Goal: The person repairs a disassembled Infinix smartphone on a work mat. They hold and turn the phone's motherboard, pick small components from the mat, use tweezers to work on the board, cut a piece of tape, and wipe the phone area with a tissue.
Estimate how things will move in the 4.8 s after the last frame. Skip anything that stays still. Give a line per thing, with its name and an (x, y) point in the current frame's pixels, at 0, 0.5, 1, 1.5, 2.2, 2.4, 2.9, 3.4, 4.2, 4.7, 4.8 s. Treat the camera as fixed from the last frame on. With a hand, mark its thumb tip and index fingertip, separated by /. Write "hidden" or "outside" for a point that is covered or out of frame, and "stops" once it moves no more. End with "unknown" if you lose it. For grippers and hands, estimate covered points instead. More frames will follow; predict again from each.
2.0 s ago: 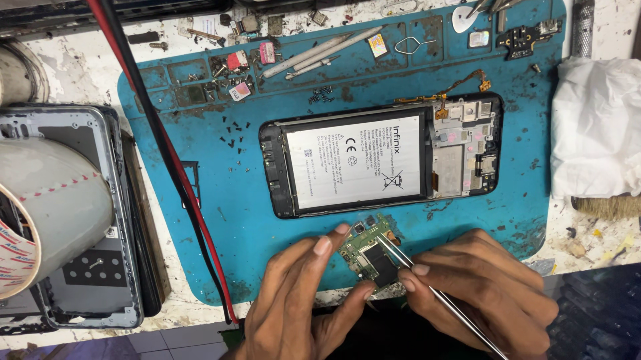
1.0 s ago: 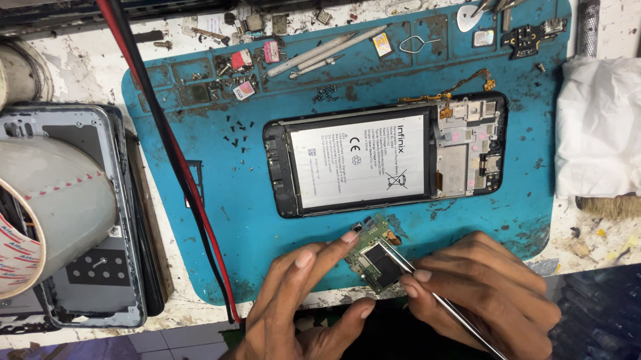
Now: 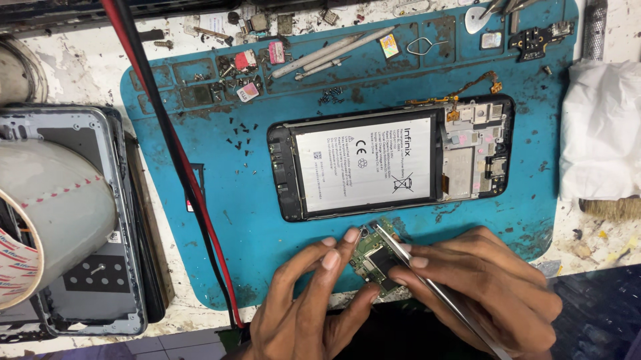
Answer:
green phone motherboard: (380, 258) (378, 257) (377, 251) (373, 249) (370, 246) (369, 246) (369, 247) (369, 249) (369, 249) (366, 238) (367, 243)
metal tweezers: (445, 296) (445, 297) (451, 300) (455, 301) (460, 316) (456, 314) (456, 313) (452, 310) (540, 330) (613, 322) (604, 300)
left hand: (376, 288)/(330, 240) (370, 285)/(338, 242) (369, 273)/(343, 241) (371, 280)/(346, 242) (364, 274)/(332, 240) (362, 271)/(332, 239) (363, 273)/(332, 237) (360, 296)/(322, 248) (384, 288)/(331, 235) (368, 272)/(318, 229) (371, 275)/(317, 228)
right hand: (393, 274)/(418, 255) (397, 267)/(412, 251) (391, 262)/(406, 246) (390, 263)/(403, 249) (380, 270)/(392, 262) (378, 269)/(386, 257) (377, 266)/(390, 255) (377, 265)/(392, 257) (460, 272)/(481, 256) (494, 233)/(520, 226) (504, 218)/(530, 211)

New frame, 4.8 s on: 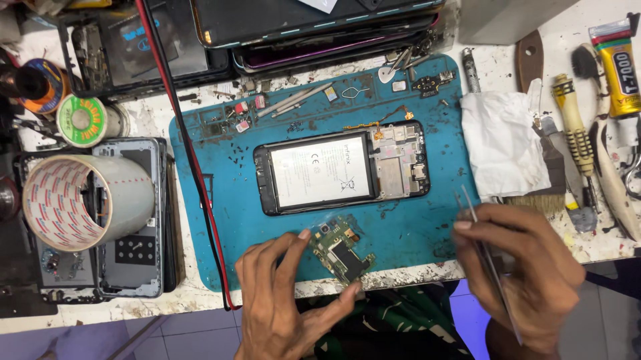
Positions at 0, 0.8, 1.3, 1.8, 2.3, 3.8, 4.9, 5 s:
green phone motherboard: (340, 249) (331, 234) (357, 265) (357, 291) (322, 296) (294, 268) (289, 239) (289, 239)
metal tweezers: (491, 265) (580, 142) stops
white tissue: (504, 143) (504, 143) (504, 143) (504, 143) (504, 143) (508, 140) (519, 198) (506, 209)
left hand: (354, 288)/(302, 238) (278, 235)/(356, 218) (304, 271)/(368, 250) (296, 292)/(366, 267) (298, 284)/(316, 272) (240, 227)/(281, 256) (277, 319)/(280, 256) (274, 324)/(274, 255)
right hand: (460, 229)/(474, 219) (458, 239)/(498, 180) (364, 266)/(401, 160) (370, 296)/(385, 214) (396, 289)/(408, 263) (510, 166)/(549, 142) (522, 218)/(578, 189) (510, 226)/(566, 184)

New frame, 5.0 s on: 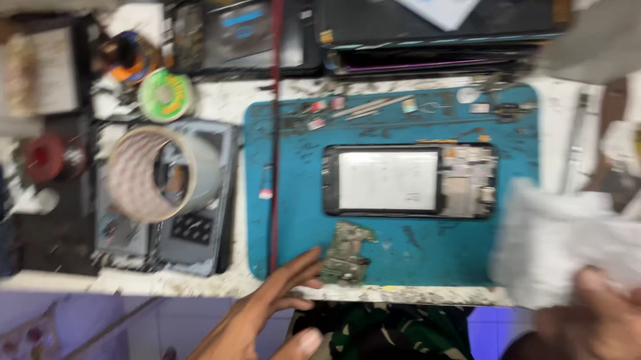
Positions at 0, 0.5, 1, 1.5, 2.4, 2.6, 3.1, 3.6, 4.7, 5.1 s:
metal tweezers: outside outside outside outside outside outside (631, 215) (626, 225) (628, 216) (614, 219)
white tissue: (561, 248) (464, 271) (474, 307) (421, 268) (345, 241) (367, 252) (412, 243) (416, 232) (426, 214) (426, 214)
left hand: (308, 324)/(308, 255) (407, 337)/(376, 221) (450, 322)/(448, 298) (415, 299)/(432, 281) (359, 268)/(360, 255) (387, 283)/(391, 271) (456, 277)/(461, 260) (455, 277)/(461, 253) (459, 256)/(467, 224) (459, 261)/(471, 231)
right hand: (556, 265)/(621, 232) (471, 283)/(509, 214) (470, 313)/(498, 242) (621, 246)/(617, 206) outside (628, 287)/(623, 269) (548, 248)/(548, 221) (538, 256)/(528, 229) (516, 233)/(521, 211) (509, 239)/(510, 207)

